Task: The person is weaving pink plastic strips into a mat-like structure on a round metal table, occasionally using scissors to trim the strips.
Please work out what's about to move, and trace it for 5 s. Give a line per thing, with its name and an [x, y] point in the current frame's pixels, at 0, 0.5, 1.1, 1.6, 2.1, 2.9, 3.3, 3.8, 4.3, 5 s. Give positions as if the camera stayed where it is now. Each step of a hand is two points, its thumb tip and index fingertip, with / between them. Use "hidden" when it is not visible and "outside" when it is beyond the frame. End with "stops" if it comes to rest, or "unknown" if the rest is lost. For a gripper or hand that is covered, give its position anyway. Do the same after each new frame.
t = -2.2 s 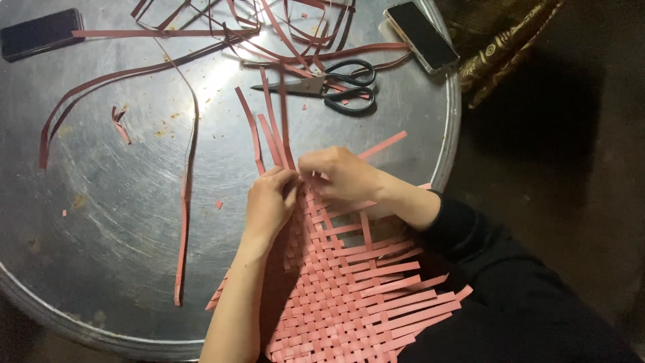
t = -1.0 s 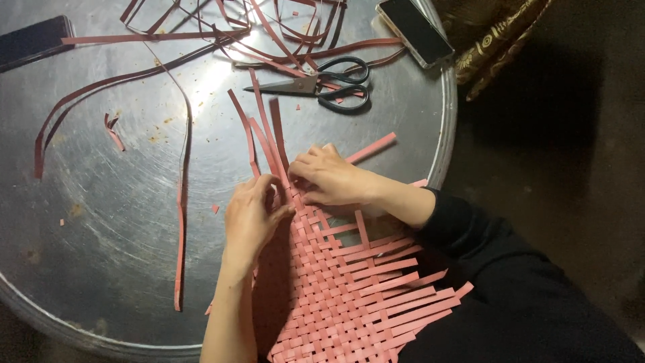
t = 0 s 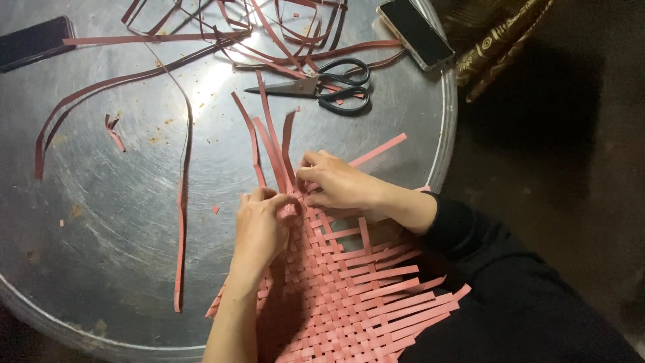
left hand: [296, 220]/[296, 204] [288, 233]/[300, 226] [287, 233]/[294, 228] [286, 238]/[299, 215] [284, 234]/[298, 210] [285, 235]/[298, 229] [280, 238]/[300, 217] [277, 238]/[303, 221] [283, 234]/[304, 222] [284, 234]/[301, 229]
right hand: [310, 206]/[305, 187] [313, 207]/[302, 194] [314, 200]/[306, 196] [318, 195]/[308, 183] [315, 200]/[308, 186] [308, 193]/[301, 198] [309, 202]/[305, 202] [304, 205]/[304, 196] [304, 202]/[306, 199] [304, 209]/[306, 208]

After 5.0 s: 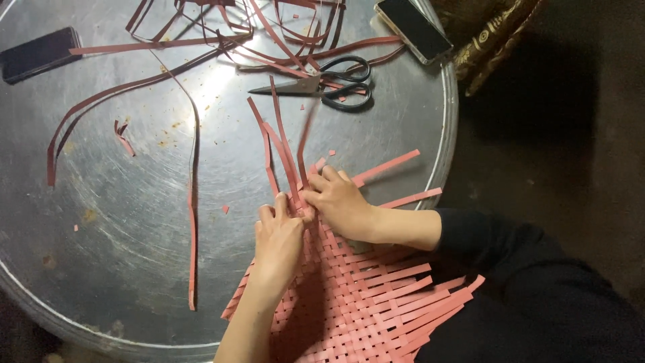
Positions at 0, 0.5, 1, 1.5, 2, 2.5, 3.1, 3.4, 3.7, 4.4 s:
left hand: [292, 230]/[309, 224] [291, 231]/[312, 218] [294, 235]/[314, 224] [295, 235]/[304, 229] [295, 236]/[298, 230] [284, 230]/[289, 209] [296, 220]/[292, 198] [299, 217]/[295, 203] [295, 218]/[299, 207] [314, 211]/[300, 203]
right hand: [311, 204]/[314, 203] [309, 202]/[316, 199] [314, 209]/[314, 203] [318, 217]/[312, 203] stops

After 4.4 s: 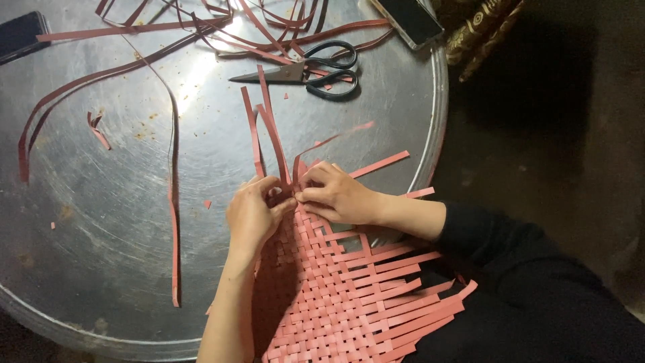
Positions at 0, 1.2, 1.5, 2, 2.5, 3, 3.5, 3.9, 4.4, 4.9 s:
pink woven mat: [322, 290] [320, 289] [320, 288] [318, 289] [321, 290] [321, 288] [322, 288] [322, 291] [326, 280] [326, 275]
left hand: [298, 205]/[283, 197] [291, 206]/[287, 201] [288, 206]/[288, 199] [280, 196]/[274, 186] [281, 207]/[285, 197] [274, 212]/[268, 199] [274, 206]/[264, 196] [269, 205]/[261, 196] [247, 199]/[233, 195] [244, 201]/[235, 191]
right hand: [303, 210]/[305, 203] [303, 204]/[301, 183] [300, 205]/[299, 187] [300, 204]/[282, 193] [301, 205]/[288, 200] [299, 208]/[290, 199] [297, 207]/[287, 199] [298, 212]/[289, 198] [278, 197]/[264, 187] [269, 205]/[253, 196]

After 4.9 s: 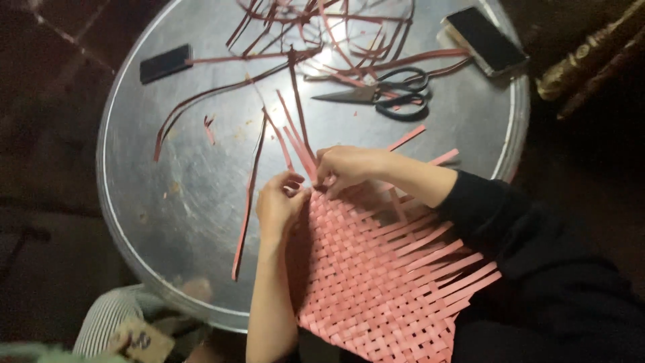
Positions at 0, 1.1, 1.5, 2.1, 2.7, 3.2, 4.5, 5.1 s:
black-handled scissors: [375, 94] [375, 94] [375, 94] [375, 94] [375, 94] [375, 94] [375, 94] [402, 99]
long pink plastic strip: [252, 176] [252, 170] [194, 168] [200, 163] stops
bent pink plastic strip: hidden [402, 43] [402, 43] [402, 43] [377, 40] [402, 27] [459, 44] [378, 96]
left hand: [310, 192]/[304, 183] [253, 184]/[250, 175] [327, 189]/[335, 171] [320, 195]/[336, 188] [313, 193]/[329, 188] [317, 186]/[334, 185] stops
right hand: [330, 200]/[318, 190] [333, 190]/[327, 188] [347, 184]/[333, 186] [357, 171]/[344, 169] [389, 66]/[392, 67] [399, 41]/[399, 48] [484, 30]/[485, 30] [439, 102]/[431, 101]

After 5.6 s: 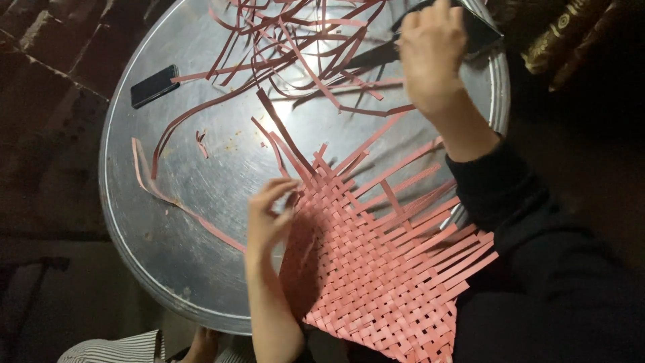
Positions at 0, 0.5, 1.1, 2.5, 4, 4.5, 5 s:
black-handled scissors: [393, 50] [448, 37] [302, 145] [286, 199] [294, 173] [361, 88] [383, 82]
long pink plastic strip: [183, 209] [189, 217] [171, 216] [231, 179] [218, 180] [243, 201] [243, 201]
curved pink plastic strip: [200, 107] [200, 107] [200, 107] [200, 107] [200, 107] [227, 113] [226, 136]
left hand: [289, 199]/[298, 184] [199, 318]/[207, 302] [174, 215]/[172, 209] [227, 198]/[234, 202] [218, 183]/[219, 181] [234, 138]/[227, 127] [219, 144]/[222, 146]
right hand: [424, 44]/[419, 27] [503, 33]/[502, 30] [329, 176]/[325, 151] [275, 219]/[305, 212] [298, 202]/[302, 186] [355, 103]/[330, 124] [382, 114]/[344, 117]

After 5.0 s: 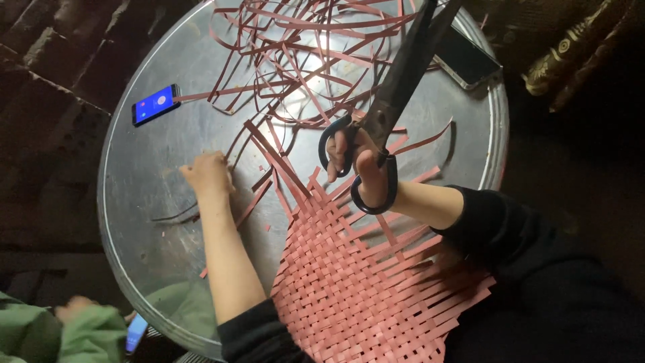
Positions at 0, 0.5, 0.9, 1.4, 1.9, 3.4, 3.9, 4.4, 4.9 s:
black-handled scissors: [378, 123] [299, 191] [287, 221] [288, 235] [290, 237] [460, 129] [500, 117] [500, 112] [425, 95]
curved pink plastic strip: [224, 163] [119, 161] [113, 185] [172, 192] [204, 188] hidden hidden hidden hidden
bent pink plastic strip: [315, 103] [315, 103] [315, 103] [315, 103] [315, 103] [315, 103] [329, 116] [288, 106] [163, 119]
left hand: [219, 165]/[222, 166] [132, 188]/[122, 176] [175, 240]/[135, 191] [203, 278]/[180, 203] [218, 287]/[209, 212] [258, 203]/[256, 196] [347, 124]/[324, 116] [295, 113]/[261, 90] [166, 146]/[125, 108]
right hand: [375, 159]/[338, 154] [300, 213]/[305, 207] [291, 245]/[309, 227] [301, 258]/[311, 238] [301, 258]/[316, 239] [434, 138]/[394, 148] [450, 120]/[419, 132] [456, 115]/[427, 129] [372, 119]/[358, 129]

